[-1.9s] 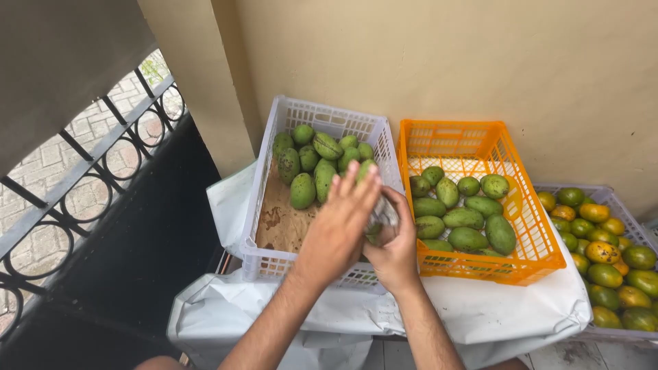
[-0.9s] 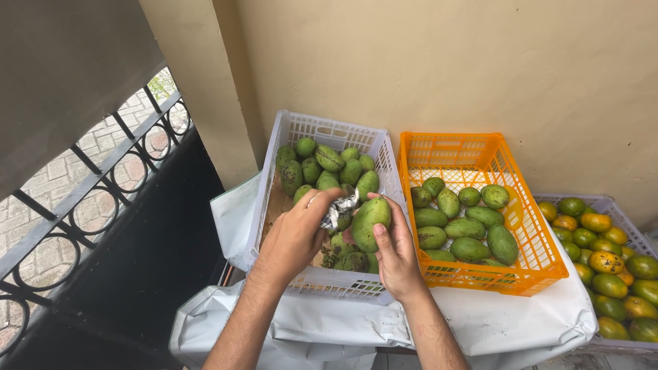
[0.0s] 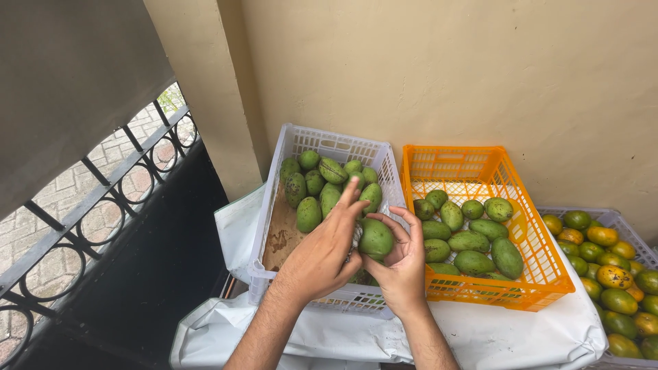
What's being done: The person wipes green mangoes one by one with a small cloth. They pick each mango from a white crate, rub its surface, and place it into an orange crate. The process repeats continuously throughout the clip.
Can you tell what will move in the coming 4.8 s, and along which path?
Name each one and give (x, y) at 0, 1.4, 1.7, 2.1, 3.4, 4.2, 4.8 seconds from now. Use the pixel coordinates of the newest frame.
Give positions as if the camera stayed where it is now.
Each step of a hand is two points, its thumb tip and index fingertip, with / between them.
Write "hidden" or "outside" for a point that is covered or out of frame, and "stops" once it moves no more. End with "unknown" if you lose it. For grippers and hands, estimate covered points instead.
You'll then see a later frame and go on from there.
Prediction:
small checkered cloth: (357, 236) (361, 244) (360, 244) (368, 244) (373, 247) (333, 229) (373, 254)
large green mango: (375, 238) (375, 227) (375, 222) (387, 227) (385, 237) (368, 240) (384, 226)
left hand: (351, 253)/(368, 207) (337, 262)/(361, 206) (333, 261)/(361, 208) (336, 246)/(372, 212) (348, 251)/(380, 215) (342, 238)/(333, 211) (349, 266)/(387, 235)
right hand: (355, 252)/(391, 211) (369, 249)/(376, 205) (376, 242)/(381, 203) (379, 237)/(384, 210) (363, 256)/(382, 214) (356, 255)/(366, 222) (381, 234)/(385, 206)

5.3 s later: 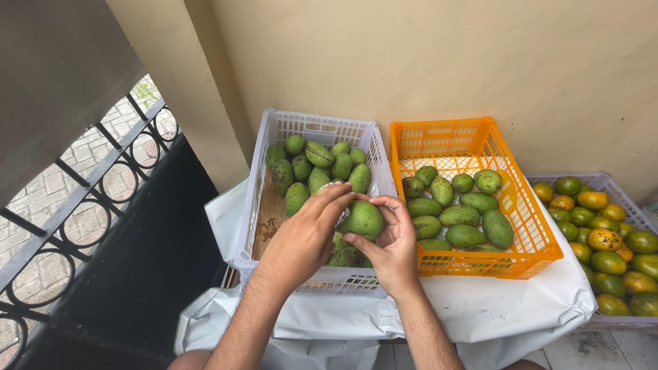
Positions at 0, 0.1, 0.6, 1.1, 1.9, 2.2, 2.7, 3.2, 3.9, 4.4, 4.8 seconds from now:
small checkered cloth: (338, 206) (346, 223) (343, 214) (354, 243) (361, 236) (367, 242) (342, 210) (352, 234) (381, 232) (384, 214) (337, 221)
large green mango: (361, 221) (370, 214) (366, 211) (378, 209) (372, 225) (370, 223) (368, 220) (366, 210) (395, 210) (407, 214) (359, 207)
left hand: (329, 222)/(354, 195) (332, 232)/(361, 199) (341, 236)/(361, 205) (334, 244)/(367, 222) (352, 229)/(374, 207) (355, 232)/(381, 210) (349, 211)/(358, 183) (349, 250)/(351, 207) (384, 247)/(378, 205) (390, 218)/(390, 189) (345, 230)/(344, 207)
right hand: (342, 236)/(370, 199) (358, 229)/(373, 195) (361, 223)/(374, 194) (372, 226)/(391, 196) (428, 217)/(367, 189) (422, 216)/(362, 190) (374, 221)/(368, 205) (392, 205)/(375, 191) (414, 201)/(380, 191) (427, 206)/(390, 184) (351, 212)/(369, 184)

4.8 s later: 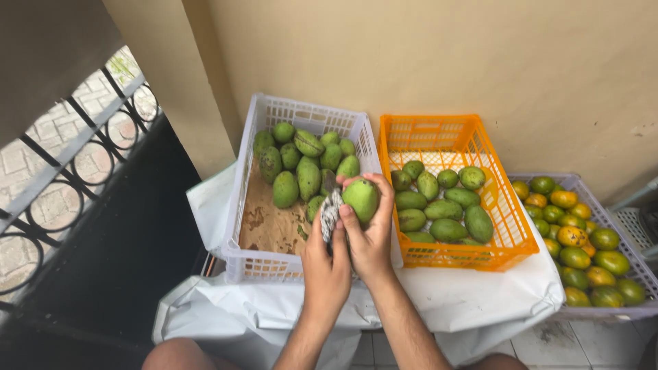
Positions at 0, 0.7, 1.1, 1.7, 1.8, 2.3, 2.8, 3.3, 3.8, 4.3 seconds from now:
small checkered cloth: (330, 214) (341, 204) (306, 207) (310, 206) (309, 207) (298, 190) (293, 193) (287, 186) (298, 190) (341, 211)
large green mango: (361, 199) (346, 208) (404, 193) (467, 205) (466, 220) stops
small spotted green mango: (324, 229) (324, 229) (324, 229) (324, 229) (324, 229) (324, 229) (321, 228) (342, 187) (341, 203) hidden
left hand: (338, 223)/(337, 200) (334, 207)/(350, 183) (306, 218)/(298, 217) (311, 216)/(301, 218) (310, 217)/(301, 218) (298, 203)/(290, 189) (294, 206)/(284, 199) (289, 200)/(280, 191) (298, 198)/(297, 167) (329, 237)/(343, 212)
right hand: (346, 205)/(364, 178) (328, 220)/(370, 178) (428, 189)/(404, 173) (458, 218)/(459, 196) (458, 213)/(458, 191) (338, 223)/(329, 199) (302, 249)/(327, 211) (325, 187)/(334, 159) (322, 221)/(354, 172) (332, 219)/(336, 185)

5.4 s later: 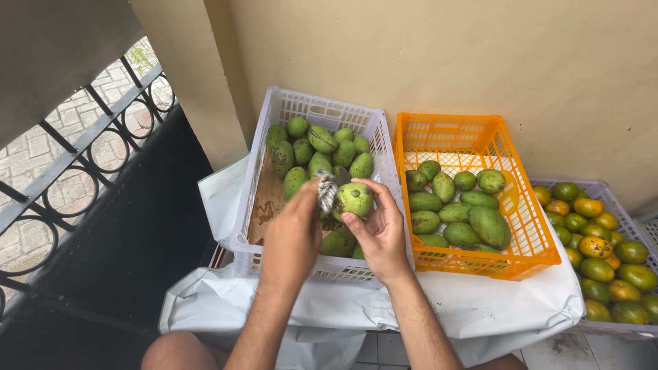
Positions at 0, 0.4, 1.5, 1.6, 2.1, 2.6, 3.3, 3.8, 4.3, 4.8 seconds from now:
small checkered cloth: (327, 193) (336, 201) (333, 195) (333, 195) (337, 204) (335, 202) (331, 197) (333, 202) (347, 200) (345, 200)
left hand: (312, 213)/(324, 183) (339, 213)/(343, 178) (338, 202)/(342, 170) (335, 208)/(344, 171) (341, 211)/(353, 187) (339, 209)/(350, 181) (335, 210)/(342, 169) (342, 211)/(347, 176) (334, 220)/(351, 168) (336, 218)/(351, 171)
right hand: (346, 212)/(357, 181) (346, 212)/(364, 183) (342, 207)/(362, 171) (342, 207)/(360, 170) (342, 214)/(358, 175) (342, 217)/(354, 184) (343, 210)/(352, 180) (345, 208)/(353, 177) (357, 212)/(365, 162) (349, 210)/(358, 180)

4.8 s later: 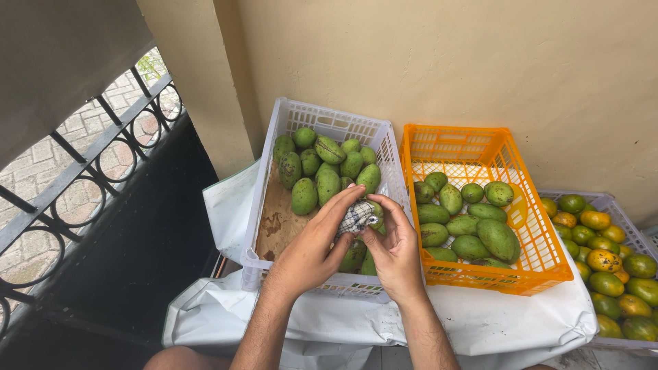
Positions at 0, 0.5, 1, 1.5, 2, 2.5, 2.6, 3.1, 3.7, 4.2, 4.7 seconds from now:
small checkered cloth: (358, 217) (355, 215) (352, 213) (354, 215) (364, 223) (359, 222) (378, 253) (374, 228) (368, 238) (356, 216) (368, 239)
small spotted green mango: (374, 214) (376, 215) (375, 220) (372, 215) (382, 220) (363, 232) (354, 215) (364, 214) (376, 214) (377, 226) (382, 214)
left hand: (348, 235)/(364, 187) (351, 229)/(362, 185) (349, 229)/(358, 184) (347, 231)/(359, 187) (354, 246)/(384, 207) (346, 233)/(372, 212) (369, 248)/(387, 243) (354, 241)/(375, 229) (352, 261)/(373, 228) (356, 208)/(364, 199) (363, 255)/(367, 221)
right hand: (361, 225)/(369, 195) (379, 215)/(374, 194) (358, 231)/(386, 187) (363, 225)/(371, 190) (361, 239)/(375, 198) (348, 243)/(368, 204) (349, 246)/(363, 207) (350, 243)/(365, 206) (368, 234)/(368, 196) (359, 242)/(377, 204) (368, 232)/(390, 198)

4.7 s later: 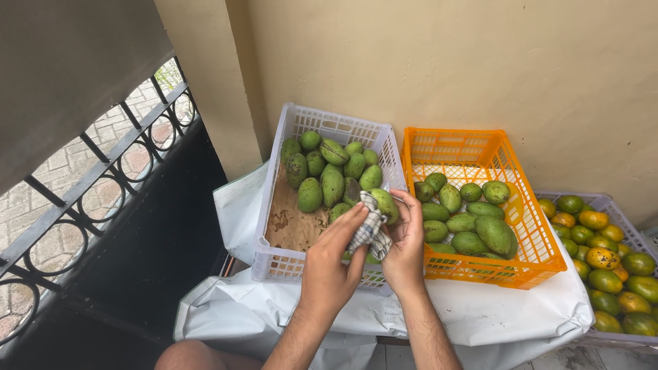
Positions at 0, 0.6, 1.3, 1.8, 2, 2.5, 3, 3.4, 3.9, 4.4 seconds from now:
small checkered cloth: (370, 226) (349, 205) (376, 218) (368, 219) (371, 215) (350, 210) (361, 210) (363, 211) (354, 208) (359, 214)
left hand: (366, 241)/(369, 209) (351, 205)/(359, 174) (378, 241)/(385, 200) (358, 230)/(380, 194) (380, 235)/(384, 194) (355, 213)/(368, 186) (359, 223)/(378, 195) (363, 225)/(379, 194) (356, 219)/(372, 189) (356, 224)/(380, 198)
right hand: (370, 222)/(391, 190) (366, 224)/(393, 190) (371, 226)/(390, 191) (373, 224)/(396, 193) (378, 228)/(396, 206) (363, 223)/(377, 192) (386, 211)/(378, 179) (380, 218)/(392, 197) (368, 225)/(380, 188) (379, 221)/(380, 193)

